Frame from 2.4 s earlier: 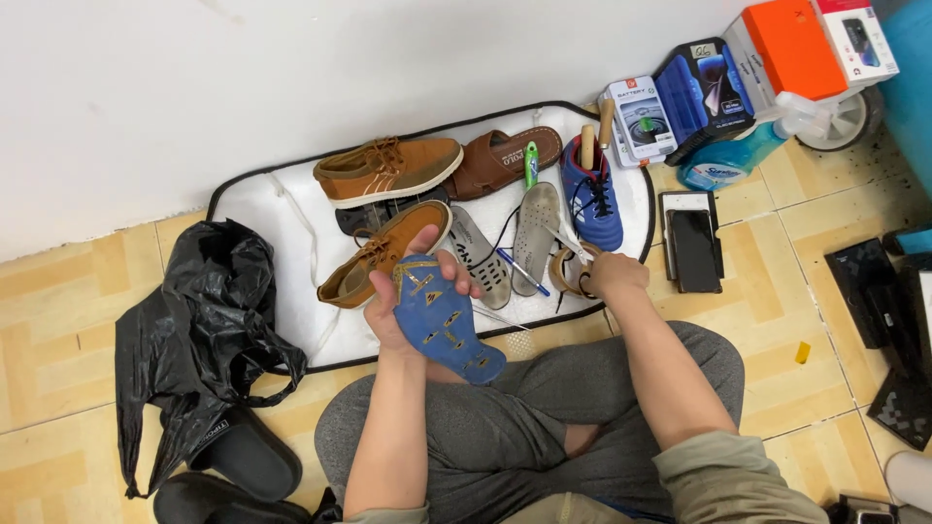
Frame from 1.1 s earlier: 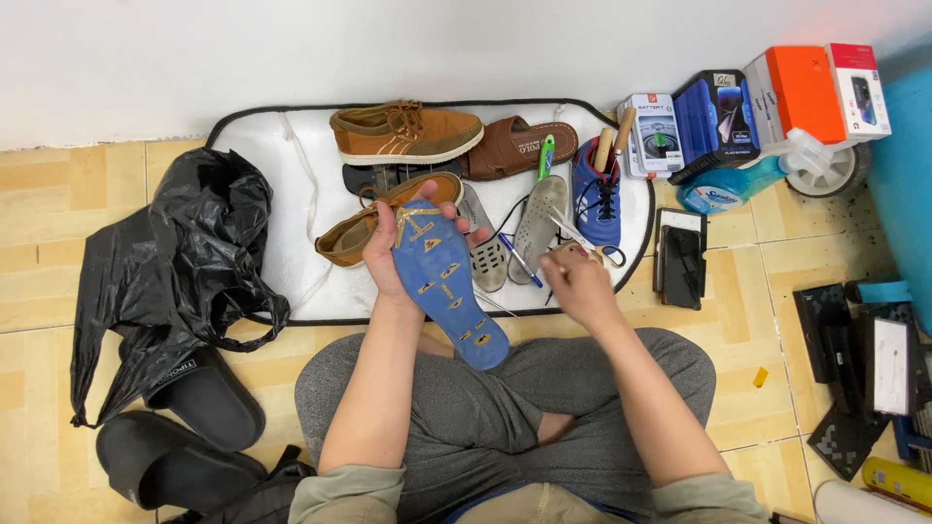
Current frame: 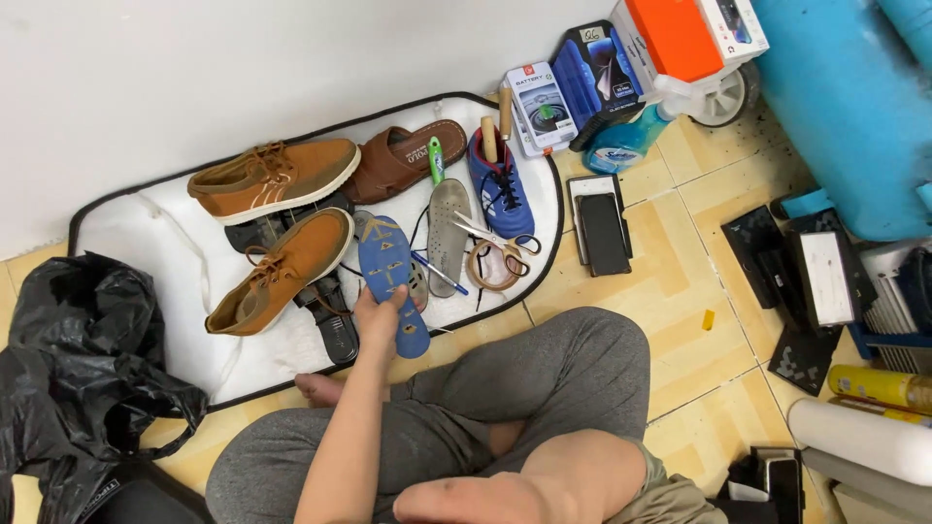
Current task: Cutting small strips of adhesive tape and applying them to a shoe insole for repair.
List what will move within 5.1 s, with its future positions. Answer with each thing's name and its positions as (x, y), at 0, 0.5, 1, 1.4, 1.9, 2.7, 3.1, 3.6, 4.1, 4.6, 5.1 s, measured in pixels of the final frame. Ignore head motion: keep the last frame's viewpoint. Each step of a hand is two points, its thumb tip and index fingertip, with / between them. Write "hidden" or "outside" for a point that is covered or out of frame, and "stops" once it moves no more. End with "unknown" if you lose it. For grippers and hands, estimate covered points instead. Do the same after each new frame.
left hand: (402, 287)/(397, 282) (399, 282)/(394, 281) (399, 291)/(384, 284) (406, 297)/(394, 289) (400, 289)/(381, 284) (398, 292)/(379, 286) (398, 294)/(383, 286) (399, 293)/(383, 285) (398, 293)/(382, 285) (399, 294)/(385, 285) (400, 291)/(376, 285)

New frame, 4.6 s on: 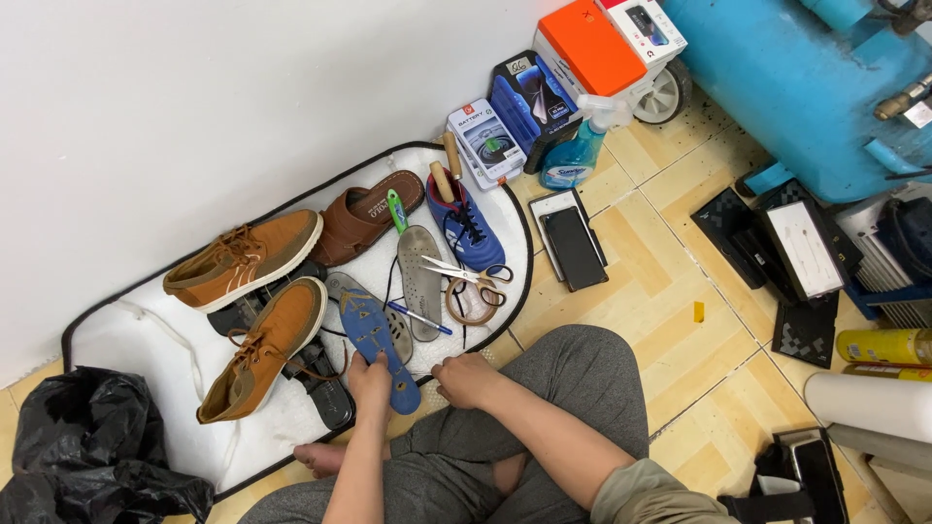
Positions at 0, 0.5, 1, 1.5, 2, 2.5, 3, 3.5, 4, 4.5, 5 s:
blue insole: (376, 348) (375, 350) (368, 349) (368, 351) (363, 351) (366, 352) (347, 365) stops
scissors with gold handles: (467, 275) (467, 275) (483, 277) (522, 261) (508, 258) (495, 271) stops
roll of brown tape: (472, 300) (472, 300) (472, 300) (472, 300) (472, 300) (468, 303) (430, 348) (407, 406) (442, 439) (443, 446) (437, 452)
left hand: (379, 353)/(366, 345) (378, 350)/(357, 347) (370, 354)/(357, 347) (367, 355)/(355, 350) (364, 355)/(346, 353) (372, 358)/(345, 354) (426, 374)/(429, 359) (420, 450)/(410, 416) outside/(432, 484) (440, 518)/(445, 482) outside/(435, 503)
right hand: (442, 388)/(443, 375) (451, 326)/(451, 315) (493, 299)/(499, 280) (526, 279)/(532, 264) (510, 279)/(521, 259) (481, 296)/(492, 292) (446, 329)/(424, 308) (419, 488)/(383, 461) (466, 379)/(434, 388) (470, 465)/(443, 448) (481, 432)/(456, 427)

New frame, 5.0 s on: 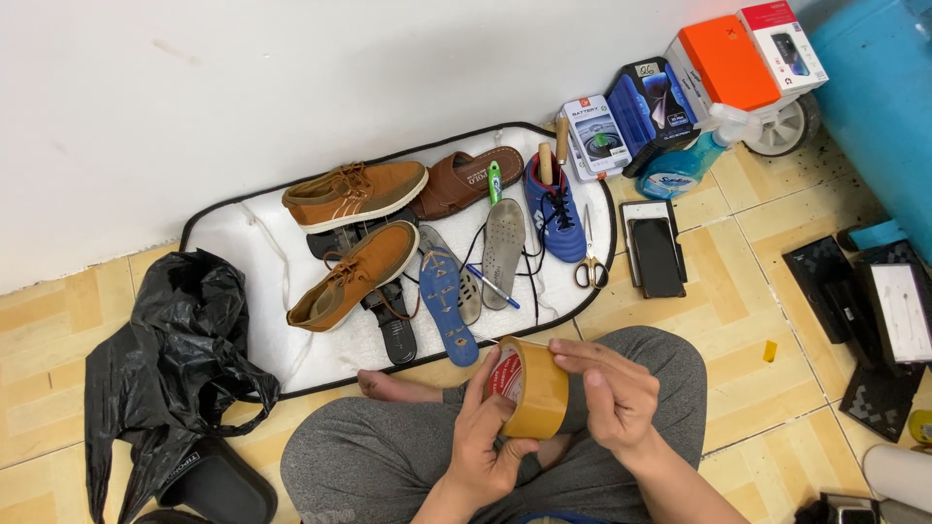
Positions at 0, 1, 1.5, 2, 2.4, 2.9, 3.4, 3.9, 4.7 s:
roll of brown tape: (527, 389) (505, 424) (502, 411) (501, 401) (509, 366) (495, 348) stops
left hand: (540, 441)/(525, 428) (451, 392)/(484, 397) (461, 365)/(477, 394) (460, 346)/(473, 385) (483, 308)/(478, 342) (465, 296)/(477, 324) (466, 303)/(488, 313) stops
right hand: (585, 373)/(558, 365) (526, 451)/(524, 421) (516, 443)/(513, 433) (515, 435)/(527, 434) (517, 406)/(527, 408) (500, 379)/(521, 381) (499, 382)/(520, 387) (499, 379)/(520, 387) (503, 376)/(530, 386)

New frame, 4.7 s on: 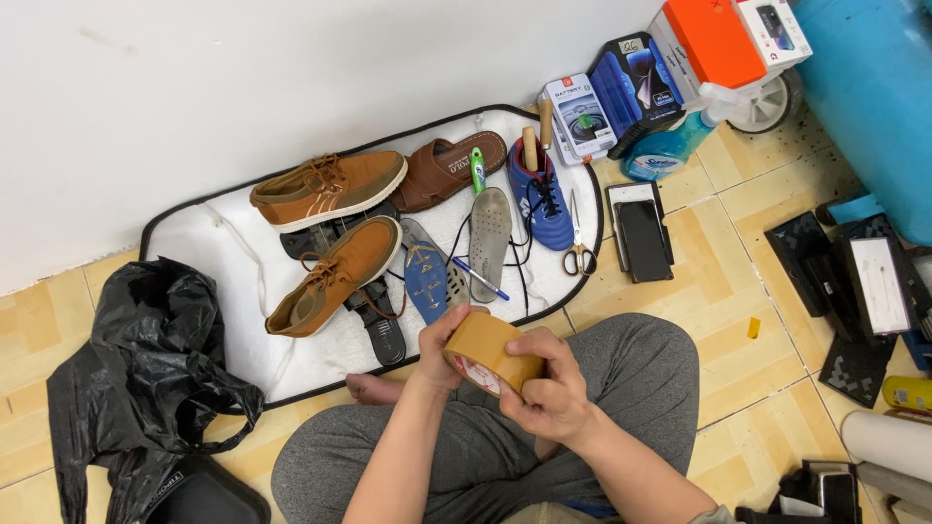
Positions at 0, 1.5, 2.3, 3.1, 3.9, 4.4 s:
left hand: (458, 308)/(483, 315) (471, 301)/(477, 329) (479, 304)/(483, 336) (473, 297)/(471, 329) (475, 301)/(485, 330) (476, 303)/(467, 339)
right hand: (501, 388)/(530, 397) (529, 382)/(524, 374) (545, 391)/(539, 379) (538, 386)/(531, 379) (538, 391)/(535, 384) (535, 393)/(550, 393)

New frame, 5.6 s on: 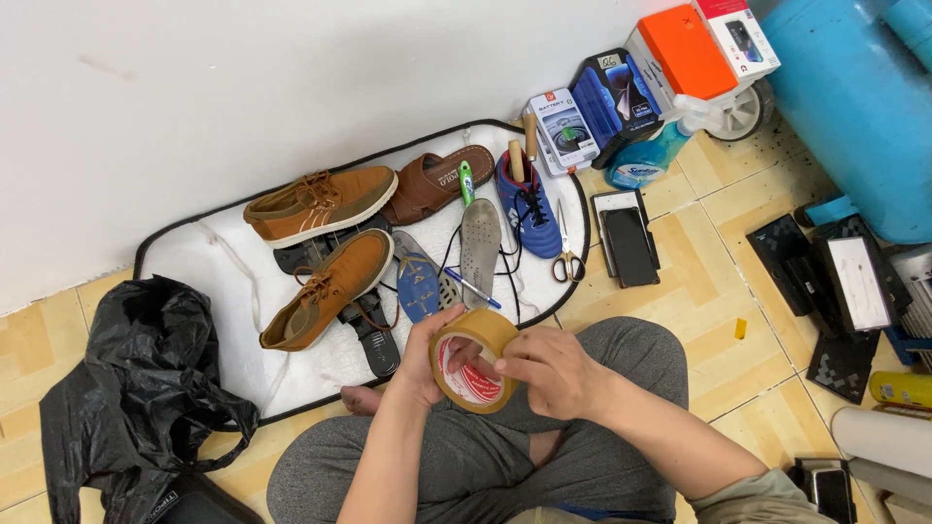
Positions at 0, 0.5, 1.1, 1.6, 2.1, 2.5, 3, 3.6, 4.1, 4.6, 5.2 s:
roll of brown tape: (476, 361) (470, 354) (509, 306) (505, 308) (499, 312) (496, 311) (501, 354) (504, 348) (498, 347) (497, 342) (490, 342)
left hand: (450, 296)/(441, 336) (437, 300)/(455, 314) (466, 330)/(469, 309) (468, 333)/(466, 322) (473, 329)/(469, 329) (475, 325)/(468, 327) (495, 321)/(489, 326) (523, 341)/(502, 310) (504, 325)/(488, 325) (501, 322)/(481, 314) (502, 326)/(501, 310)
right hand: (518, 363)/(491, 358) (502, 387)/(496, 337) (483, 354)/(506, 347) (487, 352)/(502, 345) (484, 352)/(494, 336) (484, 345)/(512, 278) (502, 333)/(495, 324) (515, 308)/(514, 315) (505, 307)/(506, 310) (499, 304)/(502, 308) (495, 303)/(499, 304)

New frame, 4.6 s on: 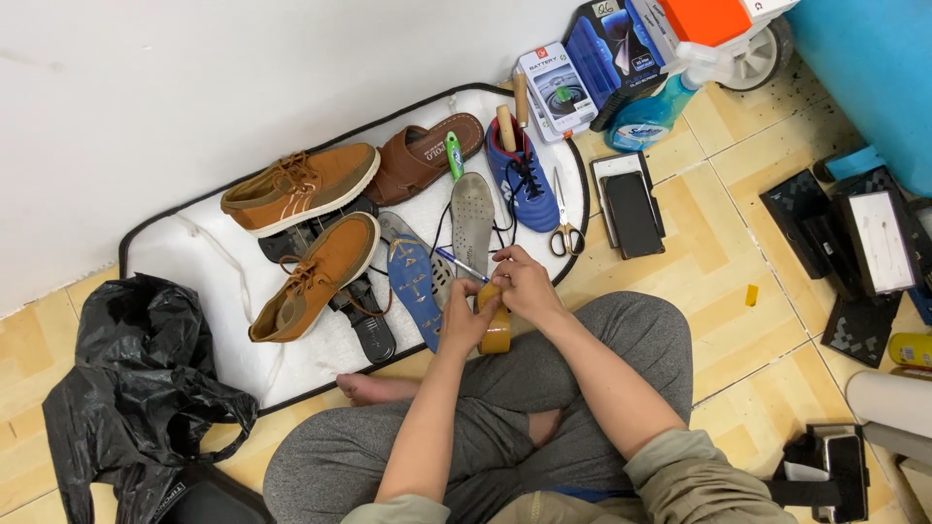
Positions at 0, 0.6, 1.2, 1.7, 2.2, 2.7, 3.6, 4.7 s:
scissors with gold handles: (564, 220) (564, 220) (564, 220) (562, 215) (575, 229) (552, 286) (523, 296) (522, 295)
left hand: (497, 299)/(477, 291) (498, 303)/(496, 287) (499, 310)/(494, 286) (491, 308)/(487, 280) (488, 310)/(484, 280) stops
right hand: (493, 281)/(496, 285) (489, 280)/(493, 280) (490, 277)/(492, 278) (547, 239)/(564, 231) (583, 247)/(586, 252) (565, 319)/(571, 278) (537, 319)/(552, 298) (541, 318)/(556, 297)

